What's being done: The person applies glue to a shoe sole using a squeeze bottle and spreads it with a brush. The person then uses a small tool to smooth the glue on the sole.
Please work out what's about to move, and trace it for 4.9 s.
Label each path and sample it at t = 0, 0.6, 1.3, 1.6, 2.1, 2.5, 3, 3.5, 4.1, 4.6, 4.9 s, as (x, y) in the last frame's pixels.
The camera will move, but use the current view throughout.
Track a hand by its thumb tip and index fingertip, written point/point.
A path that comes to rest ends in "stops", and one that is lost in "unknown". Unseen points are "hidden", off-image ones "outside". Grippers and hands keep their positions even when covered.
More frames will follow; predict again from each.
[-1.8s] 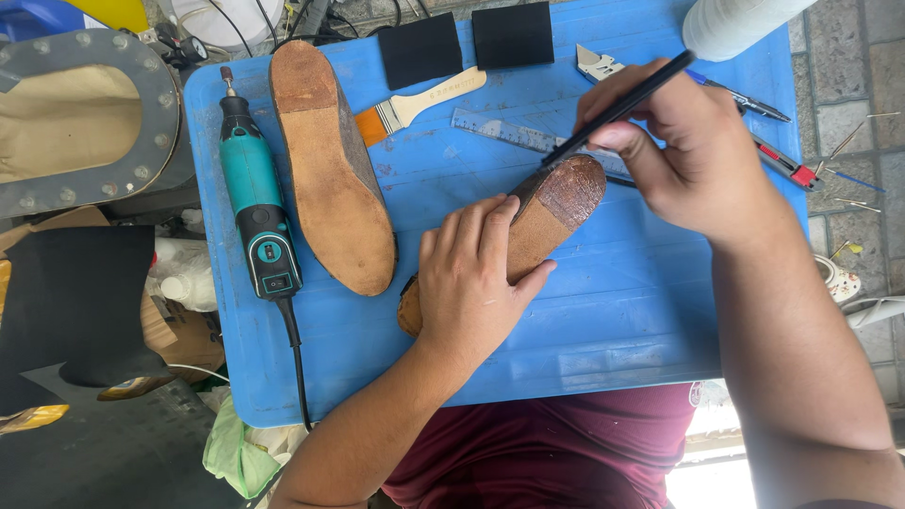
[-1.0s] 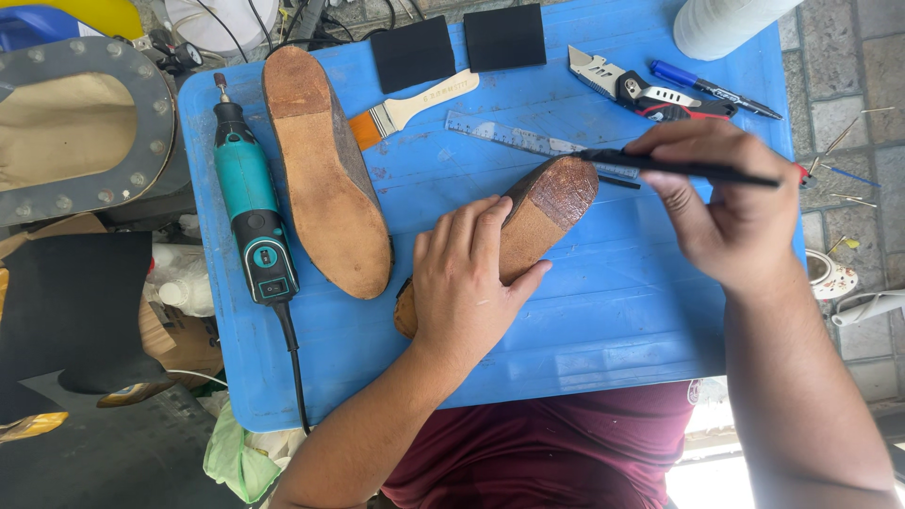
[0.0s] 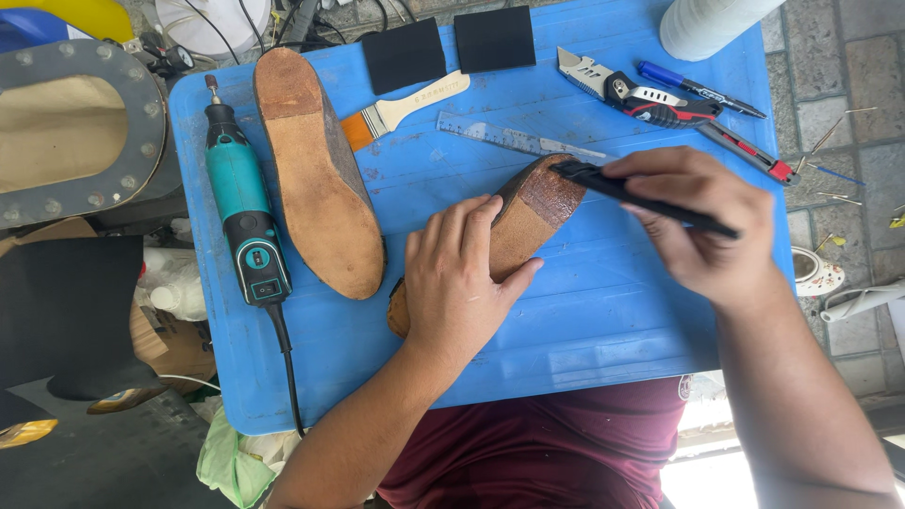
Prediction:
brown shoe with tan sole: (488, 247) (489, 248) (489, 249) (486, 247) (487, 246) (514, 255) (512, 253) (509, 249) (505, 248) (504, 248) (494, 247)
black glue brush: (643, 199) (635, 222) (687, 228) (659, 206) (737, 213) (711, 199) (706, 214) (712, 222) (705, 224) (701, 228) (762, 238)
left hand: (537, 263)/(495, 200) (538, 265)/(498, 200) (537, 265)/(498, 201) (536, 265)/(496, 201) (531, 263)/(496, 200) (549, 283)/(527, 220) (548, 283)/(522, 219) (546, 280)/(519, 214) (545, 280)/(513, 211) (543, 276)/(508, 207) (535, 270)/(495, 204)
right hand: (630, 202)/(643, 187) (666, 234)/(629, 218) (694, 225)/(666, 217) (680, 209)/(651, 199) (716, 221)/(712, 211) (706, 227)/(658, 173) (685, 238)/(621, 184) (674, 241)/(630, 187) (678, 255)/(630, 190) (673, 265)/(624, 202) (722, 260)/(681, 214)

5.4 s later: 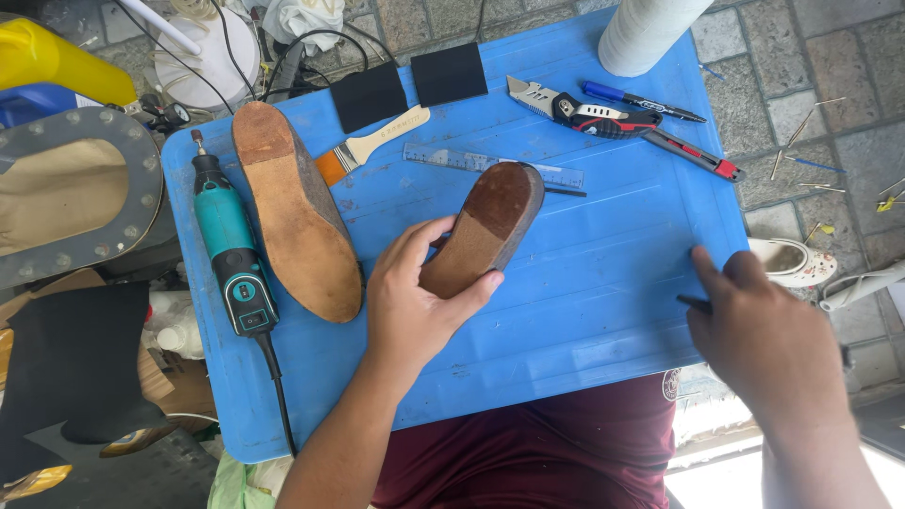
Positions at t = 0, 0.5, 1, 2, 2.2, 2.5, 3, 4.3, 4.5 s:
brown shoe with tan sole: (461, 260) (476, 275) (459, 269) (440, 260) (438, 257) (451, 257) (453, 261) (452, 265) (449, 268)
black glue brush: (756, 328) (668, 250) (632, 229) (590, 283) (637, 275) (685, 231) (595, 233) (654, 210) (660, 208)
left hand: (502, 278)/(461, 222) (498, 288)/(470, 233) (504, 278)/(449, 231) (489, 269)/(426, 229) (483, 263)/(435, 230) (487, 260)/(463, 232) (489, 268)/(467, 231) (495, 274)/(465, 215) (494, 275)/(465, 190)
right hand: (697, 311)/(698, 257) (625, 251)/(603, 204) (585, 235)/(594, 126) (550, 281)/(551, 193) (587, 262)/(588, 200) (649, 205)/(639, 174) (569, 235)/(562, 168) (620, 196)/(619, 139) (648, 185)/(633, 144)

